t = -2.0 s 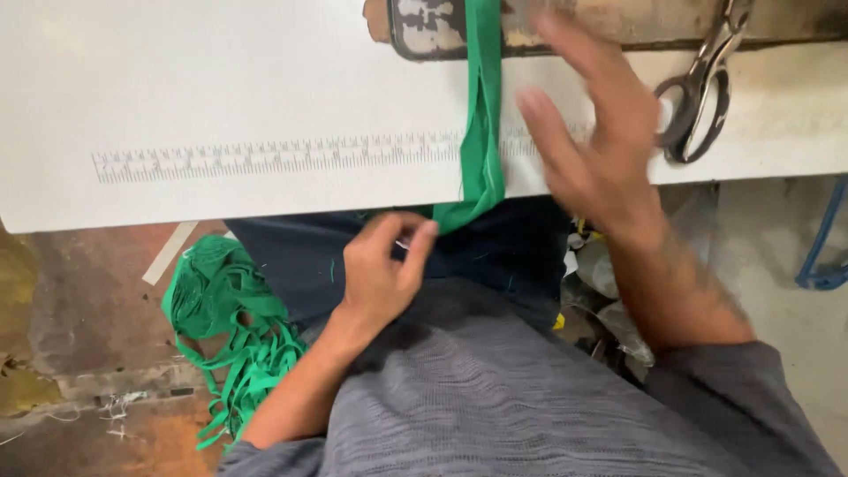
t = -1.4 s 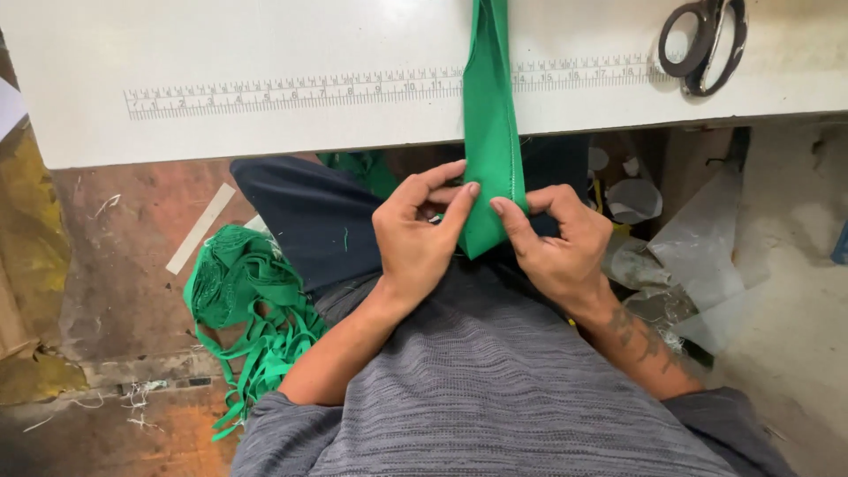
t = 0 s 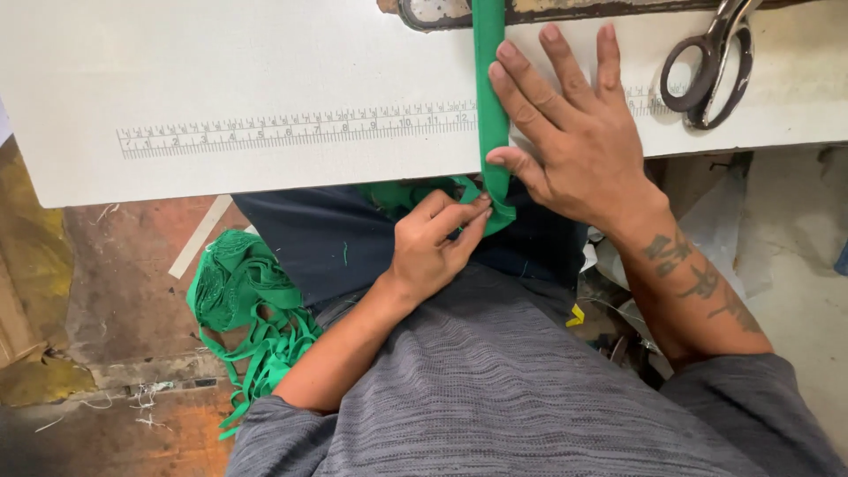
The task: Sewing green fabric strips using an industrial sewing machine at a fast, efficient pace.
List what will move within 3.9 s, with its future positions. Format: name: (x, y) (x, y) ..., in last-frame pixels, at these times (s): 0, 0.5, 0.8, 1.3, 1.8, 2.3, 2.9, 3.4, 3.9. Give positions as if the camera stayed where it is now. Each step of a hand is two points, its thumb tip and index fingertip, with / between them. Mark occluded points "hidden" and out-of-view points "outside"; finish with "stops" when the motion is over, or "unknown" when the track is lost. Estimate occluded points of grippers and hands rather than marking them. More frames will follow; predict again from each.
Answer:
folded green fabric strip: (492, 106) (492, 104) (491, 60) (491, 40) (491, 72) (479, 125) (492, 164) (501, 144) (501, 166)
left hand: (485, 211)/(482, 212) (474, 203)/(476, 182) (473, 179)/(482, 135) (475, 105)/(483, 46) (473, 68)/outside (467, 215)/(453, 191) (480, 228)/(488, 214) (503, 229)/(500, 207) (473, 181)/(476, 152)
right hand: (482, 160)/(489, 71) (475, 152)/(481, 74) (478, 155)/(478, 90) (471, 83)/(477, 3) (479, 21)/outside (479, 225)/(494, 190) (499, 242)/(515, 247) (520, 243)/(531, 254) (525, 241)/(543, 243)

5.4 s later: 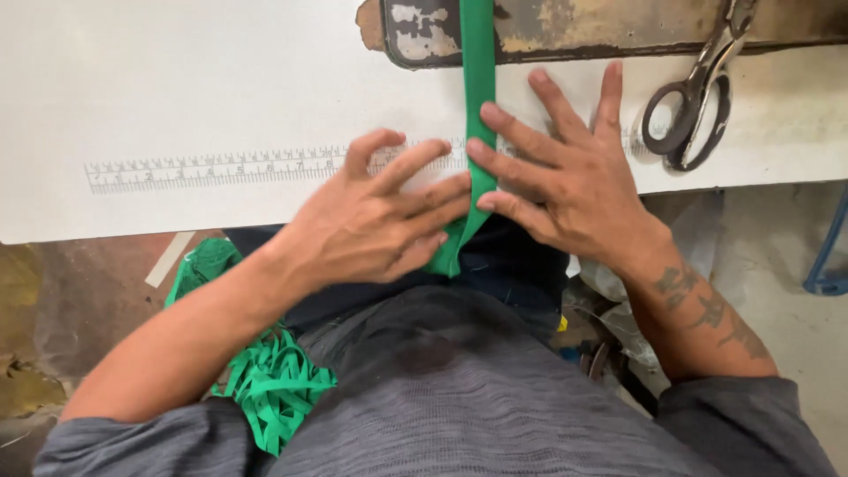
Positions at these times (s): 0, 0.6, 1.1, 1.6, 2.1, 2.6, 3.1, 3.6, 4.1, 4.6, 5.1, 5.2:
folded green fabric strip: (480, 126) (476, 77) (476, 106) (470, 205) (475, 215) (478, 187) (478, 179) (477, 115) (475, 86) (467, 90) (471, 143) (470, 152)
left hand: (448, 241)/(473, 198) (442, 131)/(466, 96) (450, 140)/(454, 128) (427, 247)/(400, 219) (466, 272)/(474, 256) (473, 265)/(475, 261) (468, 269)/(458, 281) (468, 209)/(481, 162) (462, 187)/(475, 109) (453, 112)/(459, 38) (465, 264)/(434, 223) (468, 269)/(437, 250)
right hand: (481, 202)/(467, 141) (472, 110)/(459, 36) (522, 144)/(516, 120) (495, 273)/(502, 290) (489, 296)/(508, 293) (499, 206)/(511, 173) (459, 209)/(461, 143) (474, 202)/(465, 140) (469, 154)/(466, 88) (468, 82)/(456, 21) unknown

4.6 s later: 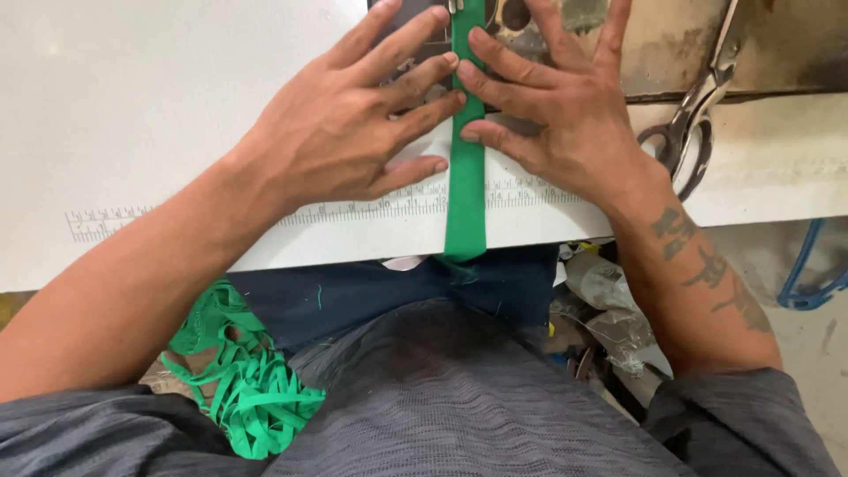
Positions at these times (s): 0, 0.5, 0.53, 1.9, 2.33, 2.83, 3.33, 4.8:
folded green fabric strip: (466, 139) (468, 199) (467, 210) (476, 232) (477, 213) (476, 184) (475, 151) hidden
metal tailor scissors: (698, 106) (698, 106) (698, 106) (698, 106) (698, 106) (698, 106) (698, 106) (570, 189)
left hand: (452, 164)/(459, 92) (462, 301)/(431, 260) (465, 307)/(434, 287) (470, 293)/(472, 287) (466, 289)/(469, 281) (460, 252)/(470, 222) (459, 221)/(467, 159) unknown

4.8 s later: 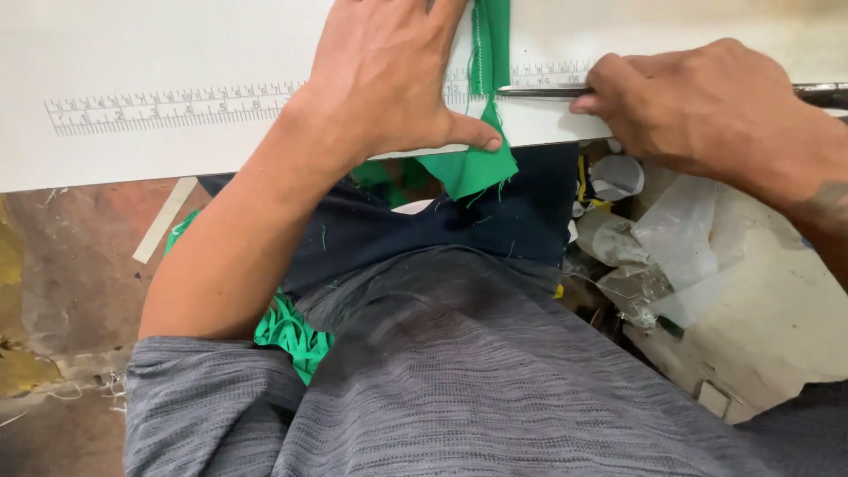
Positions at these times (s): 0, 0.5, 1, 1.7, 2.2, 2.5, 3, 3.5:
folded green fabric strip: hidden hidden (499, 13) (514, 23) (509, 20) (512, 19) (509, 23) (514, 3)
metal tailor scissors: (596, 90) (572, 84) (657, 50) outside stops
wide green fabric strip with white stitching: hidden hidden (348, 201) (298, 215) stops
right hand: (586, 103)/(635, 86) (544, 105)/(592, 70) unknown

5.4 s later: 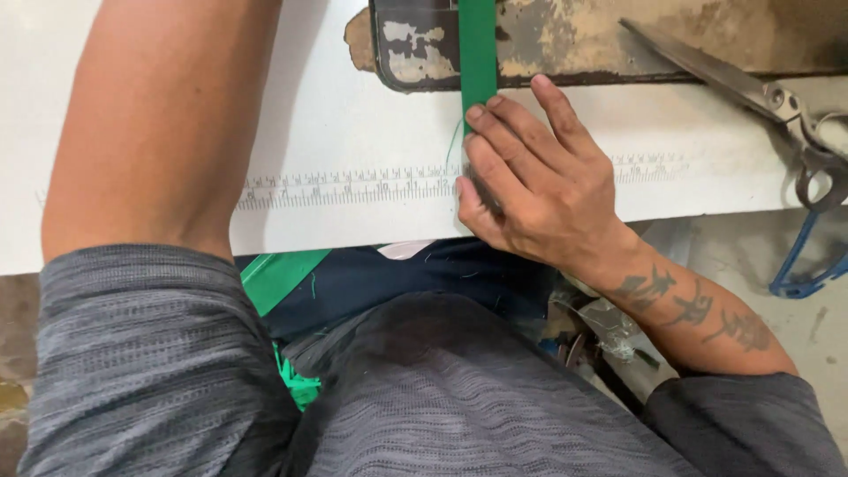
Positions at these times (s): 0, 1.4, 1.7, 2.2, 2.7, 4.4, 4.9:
folded green fabric strip: (478, 66) outside outside hidden hidden hidden hidden
wide green fabric strip with white stitching: (281, 276) (281, 276) (294, 277) (216, 317) (543, 193) (474, 200) (444, 195)
left hand: outside/(130, 4) (122, 381)/(85, 389) (246, 309)/(295, 289) outside (366, 120)/(311, 79) (368, 186)/(348, 169) unknown
right hand: (458, 171)/(471, 140) (492, 75)/outside (361, 245)/(368, 216) (523, 292)/(526, 269) (460, 283)/(499, 253) (541, 247)/(554, 202) (480, 271)/(445, 221)

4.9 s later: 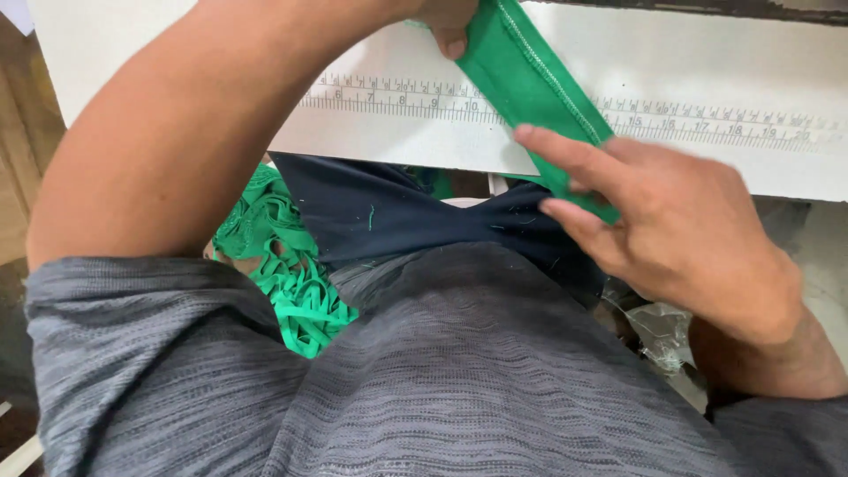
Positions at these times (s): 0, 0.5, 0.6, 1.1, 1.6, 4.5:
wide green fabric strip with white stitching: (537, 99) (510, 68) (513, 73) (551, 117) (526, 101) (509, 133)
right hand: (554, 197)/(528, 137) (487, 146)/(474, 103) (492, 146)/(472, 109) (528, 179)/(547, 167) (521, 190)/(554, 220) (470, 223)/(492, 238)

